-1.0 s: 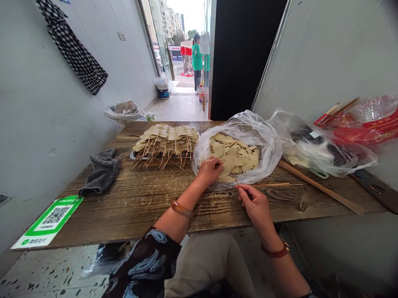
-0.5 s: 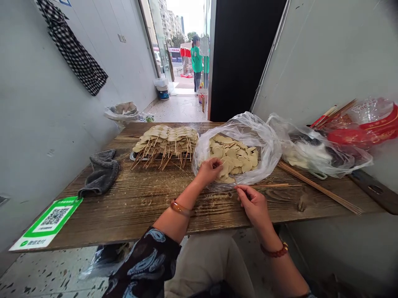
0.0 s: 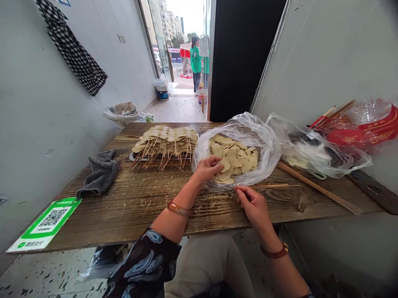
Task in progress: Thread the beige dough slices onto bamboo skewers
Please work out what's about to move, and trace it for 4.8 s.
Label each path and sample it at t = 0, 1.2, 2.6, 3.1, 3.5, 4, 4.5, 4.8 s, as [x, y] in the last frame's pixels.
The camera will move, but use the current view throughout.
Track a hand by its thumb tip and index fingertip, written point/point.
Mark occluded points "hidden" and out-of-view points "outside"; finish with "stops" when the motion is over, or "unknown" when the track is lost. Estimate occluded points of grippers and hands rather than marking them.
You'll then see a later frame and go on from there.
beige dough slice: [223, 166] [221, 164] [225, 169] [230, 172] [229, 172] [234, 172] [239, 179] [240, 179]
left hand: [226, 166]/[224, 162] [225, 167]/[225, 164] [228, 167]/[226, 167] [230, 170]/[228, 170] [230, 171]/[230, 170] [227, 172]/[232, 170] [236, 178]/[238, 168] [240, 176]/[237, 178]

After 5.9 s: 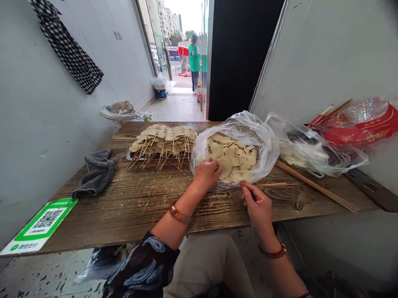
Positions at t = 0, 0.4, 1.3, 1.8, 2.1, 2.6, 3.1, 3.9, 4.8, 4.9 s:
bamboo skewer: [241, 172] [238, 172] [227, 177] [229, 181] [228, 181] [228, 180] [229, 179] [228, 181] [232, 180] [234, 179]
beige dough slice: [241, 176] [239, 176] [231, 181] [234, 186] [232, 187] [231, 186] [232, 185] [232, 186] [234, 184] [235, 184]
beige dough slice: hidden [222, 166] [217, 161] [218, 159] [220, 160] [219, 159] [221, 161] [224, 165] [226, 162] [227, 167]
left hand: [221, 168]/[219, 169] [221, 173]/[219, 171] [220, 161]/[215, 157] [220, 161]/[217, 159] [220, 161]/[218, 159] [220, 164]/[220, 162] [223, 165]/[223, 163] [224, 165]/[222, 164] [230, 171]/[229, 160] [228, 165]/[228, 162]
right hand: [244, 188]/[240, 184] [242, 188]/[238, 183] [236, 193]/[230, 188] [239, 197]/[233, 194] [239, 198]/[232, 196] [238, 197]/[232, 194] [238, 196]/[231, 193] [238, 198]/[231, 194] [240, 195]/[235, 193] [241, 195]/[236, 193]

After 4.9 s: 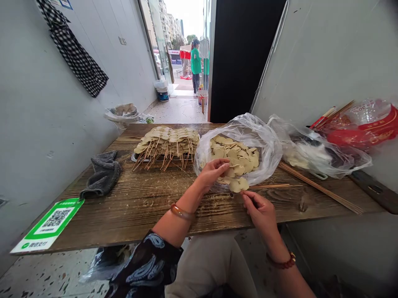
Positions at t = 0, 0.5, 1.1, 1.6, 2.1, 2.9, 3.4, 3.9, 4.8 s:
bamboo skewer: [237, 180] [233, 182] [235, 182] [234, 184] [232, 185] [240, 179] [238, 180] [236, 180] [246, 172]
beige dough slice: [239, 185] [233, 180] [234, 180] [233, 182] [232, 183] [239, 179] [235, 179] [236, 175] [247, 181]
beige dough slice: [230, 168] [228, 166] [231, 168] [230, 170] [228, 172] [236, 168] [234, 170] [231, 165] [245, 171]
left hand: [231, 166]/[232, 163] [232, 167]/[229, 167] [235, 170]/[234, 170] [236, 173]/[233, 170] [234, 174]/[229, 171] [229, 163]/[232, 167] [236, 169]/[236, 171] [233, 166]/[234, 165] [232, 165]/[233, 165]

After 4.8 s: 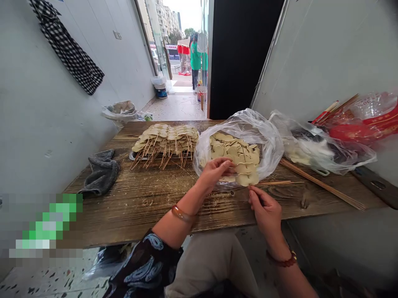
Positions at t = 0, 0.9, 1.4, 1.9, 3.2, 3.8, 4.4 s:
bamboo skewer: [247, 170] [248, 170] [246, 169] [233, 178] stops
beige dough slice: [248, 179] [248, 179] [247, 179] [236, 187] stops
beige dough slice: [246, 169] [247, 169] [246, 170] [231, 177] stops
beige dough slice: hidden [225, 163] [226, 164] [217, 154] [221, 157] [219, 158] [222, 159]
left hand: [232, 163]/[233, 163] [221, 166]/[223, 161] [224, 164]/[222, 163] [216, 153]/[213, 152] [218, 156]/[215, 154] [216, 156]/[212, 156] [220, 157]/[216, 156]
right hand: [251, 193]/[247, 188] [252, 192]/[248, 186] [251, 193]/[248, 186] [244, 198]/[238, 194] stops

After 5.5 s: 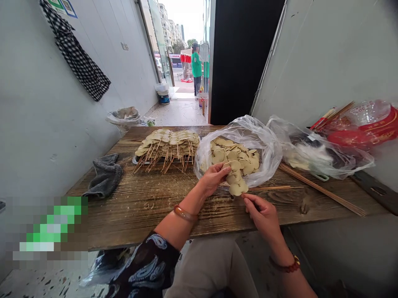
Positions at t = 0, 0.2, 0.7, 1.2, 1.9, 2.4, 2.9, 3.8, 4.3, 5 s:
bamboo skewer: [237, 181] [236, 181] [236, 182] [236, 182] [236, 182] [238, 183] [252, 175] [243, 177] [232, 184] [231, 184]
beige dough slice: [239, 188] [238, 189] [238, 189] [238, 187] [236, 186] [238, 191] [251, 184] [244, 187] [236, 194] [234, 194]
beige dough slice: [235, 178] [235, 179] [234, 179] [234, 178] [234, 177] [236, 182] [251, 175] [242, 177] [232, 185] [230, 185]
beige dough slice: [233, 166] [233, 167] [232, 166] [232, 167] [232, 167] [236, 170] [250, 166] [241, 169] [229, 176] [227, 177]
beige dough slice: hidden hidden hidden hidden hidden hidden [225, 167] [224, 167] [217, 158] [215, 158]
left hand: [233, 169]/[234, 169] [232, 169]/[234, 168] [232, 168]/[233, 168] [234, 169]/[236, 169] [234, 169]/[237, 167] [237, 172]/[239, 171] [221, 161]/[222, 161] [223, 166]/[221, 166] [214, 158]/[212, 155] [215, 159]/[214, 157]
right hand: [246, 200]/[241, 196] [246, 200]/[241, 196] [246, 200]/[240, 197] [245, 198]/[240, 197] [245, 197]/[241, 202] [245, 197]/[241, 200] [255, 195]/[251, 195] [250, 197]/[245, 196] [244, 202]/[239, 203] [242, 202]/[237, 203]

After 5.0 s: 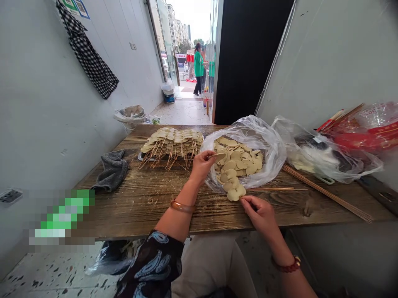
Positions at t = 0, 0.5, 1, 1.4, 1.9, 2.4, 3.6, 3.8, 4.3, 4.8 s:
bamboo skewer: [233, 183] [233, 182] [233, 183] [233, 182] [234, 181] [237, 181] [237, 179] [234, 178] [233, 178] [237, 175]
beige dough slice: [236, 193] [236, 192] [236, 194] [237, 193] [237, 192] [239, 192] [239, 191] [236, 188] [235, 187] [238, 185]
beige dough slice: [232, 184] [233, 183] [233, 185] [233, 184] [234, 183] [237, 182] [236, 182] [234, 179] [232, 179] [236, 176]
beige dough slice: [229, 175] [229, 175] [229, 176] [230, 175] [231, 174] [234, 173] [235, 172] [232, 170] [230, 170] [234, 169]
beige dough slice: [218, 156] [221, 158] [222, 158] [223, 159] [224, 158] [230, 163] [233, 162] [230, 161] [228, 162] [233, 160]
left hand: [218, 158]/[217, 156] [219, 159]/[218, 157] [219, 158]/[216, 157] [221, 159]/[219, 158] [222, 160]/[219, 160] [229, 164]/[226, 163] [229, 163]/[232, 162] [226, 160]/[228, 160] [227, 160]/[228, 161] [227, 160]/[231, 162]

